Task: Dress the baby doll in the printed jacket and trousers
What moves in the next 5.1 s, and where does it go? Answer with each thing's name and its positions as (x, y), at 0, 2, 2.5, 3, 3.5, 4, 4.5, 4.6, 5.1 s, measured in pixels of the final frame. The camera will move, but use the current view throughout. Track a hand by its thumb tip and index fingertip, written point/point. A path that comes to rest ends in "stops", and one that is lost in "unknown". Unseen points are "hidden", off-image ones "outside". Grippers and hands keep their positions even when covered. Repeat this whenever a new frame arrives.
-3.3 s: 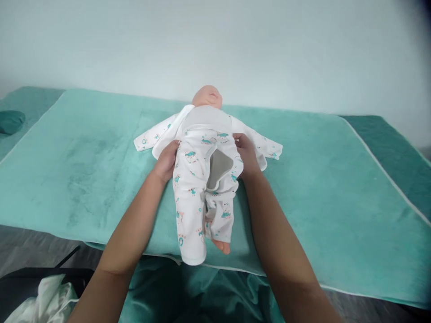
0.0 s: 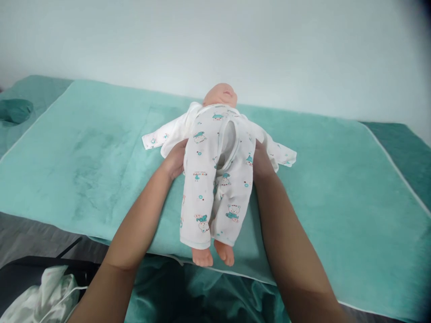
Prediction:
left hand: (201, 148)/(204, 144) (203, 149)/(205, 140) (202, 142)/(200, 140) (200, 137)/(202, 138) (203, 143)/(203, 137) (194, 151)/(195, 141) (185, 181)/(187, 173) (184, 182)/(187, 175) (183, 183)/(186, 177)

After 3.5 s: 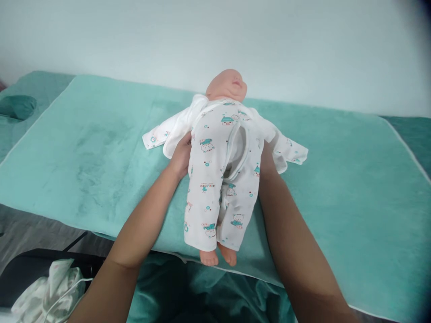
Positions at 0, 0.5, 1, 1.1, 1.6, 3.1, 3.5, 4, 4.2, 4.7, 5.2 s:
white printed baby trousers: (218, 175) (213, 175) (210, 176) (210, 176) (210, 176) (216, 194) (217, 198) (220, 196) (222, 200) (227, 213) (222, 203)
left hand: (208, 139)/(207, 132) (198, 147)/(199, 137) (188, 179)/(190, 170) (187, 179)/(190, 172) (186, 180)/(190, 174) (203, 255)/(205, 243) (200, 259)/(206, 257) (231, 267)/(234, 257) (227, 265)/(229, 265) (221, 280)/(229, 287) (187, 179)/(190, 169)
right hand: (242, 140)/(239, 139) (239, 147)/(239, 137) (227, 188)/(224, 178) (228, 187)/(225, 178) (238, 188)/(229, 189) (248, 268)/(249, 269) (247, 264)/(249, 264) (244, 262)/(245, 265) (243, 262)/(243, 265) (242, 269)/(243, 274) (243, 196)/(234, 189)

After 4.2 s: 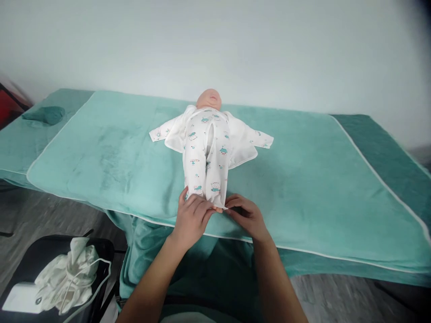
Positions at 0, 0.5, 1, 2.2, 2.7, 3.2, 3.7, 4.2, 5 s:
left hand: (212, 209)/(214, 208) (209, 216)/(213, 217) (185, 161)/(187, 155) (197, 161)/(194, 148) (197, 156)/(195, 152) (185, 158)/(187, 160) (174, 159)/(179, 156) (168, 148)/(169, 143) (173, 144)/(171, 140)
right hand: (225, 210)/(224, 210) (224, 214)/(225, 215) (227, 171)/(220, 167) (209, 165)/(205, 160) (212, 165)/(211, 160) (215, 165)/(214, 166) (238, 169)/(232, 164) (242, 140)/(240, 139) (195, 114)/(194, 113)

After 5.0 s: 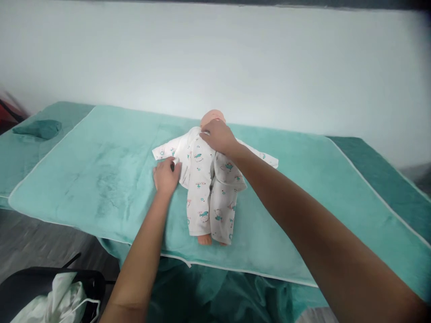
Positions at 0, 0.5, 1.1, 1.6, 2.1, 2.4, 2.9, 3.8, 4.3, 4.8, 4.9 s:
white printed baby jacket: (190, 150) (191, 151) (208, 152) (218, 163) stops
left hand: (178, 164)/(175, 159) (172, 161)/(176, 158) (215, 176)/(224, 177) (208, 133)/(212, 131) (214, 129)/(213, 133) (217, 127)/(219, 131) (216, 128)/(219, 129) (214, 132)/(218, 124) stops
right hand: (202, 134)/(201, 133) (195, 136)/(201, 136) (223, 108)/(220, 117) (220, 133)/(225, 138) (225, 127)/(224, 131) (224, 128)/(222, 130) (221, 129)/(220, 129) (216, 136)/(217, 130) (219, 133)/(218, 127) stops

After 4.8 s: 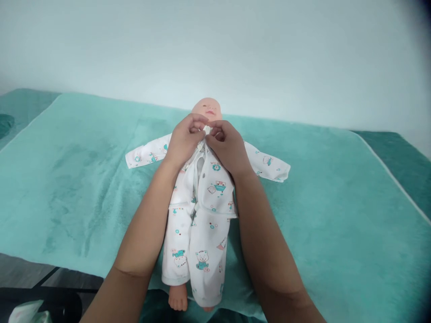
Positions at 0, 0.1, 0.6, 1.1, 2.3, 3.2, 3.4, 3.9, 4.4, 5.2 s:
left hand: (201, 134)/(208, 123) (201, 134)/(208, 123) (193, 134)/(204, 132) (199, 151)/(199, 152) (210, 147)/(209, 146) (206, 153)/(206, 145) (208, 153)/(208, 147) (204, 157)/(202, 149) (205, 155)/(201, 149) (203, 153)/(195, 148)
right hand: (209, 138)/(207, 127) (210, 138)/(208, 127) (217, 137)/(211, 135) (203, 159)/(211, 166) (211, 153)/(212, 148) (203, 166)/(211, 152) (203, 168)/(210, 152) (211, 155)/(212, 147) (205, 162)/(206, 148) (205, 159)/(207, 145)

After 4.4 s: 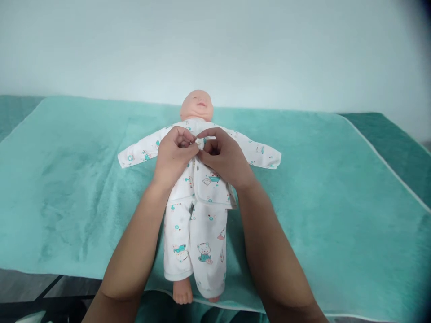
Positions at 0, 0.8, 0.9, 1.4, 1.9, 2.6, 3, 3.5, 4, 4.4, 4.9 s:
left hand: (197, 148)/(192, 141) (195, 145)/(187, 141) (196, 145)/(189, 142) (194, 162)/(198, 164) (198, 166)/(196, 165) (201, 165)/(199, 163) (202, 164)/(195, 161) (199, 166)/(196, 161) (191, 169)/(189, 163) (195, 167)/(187, 162) (174, 165)/(176, 163)
right hand: (198, 154)/(198, 141) (198, 151)/(199, 137) (197, 151)/(198, 137) (194, 173)/(210, 176) (203, 161)/(213, 170) (201, 158)/(211, 173) (200, 166)/(205, 163) (195, 173)/(205, 163) (196, 175)/(205, 165) (196, 171)/(203, 164) (216, 157)/(217, 159)

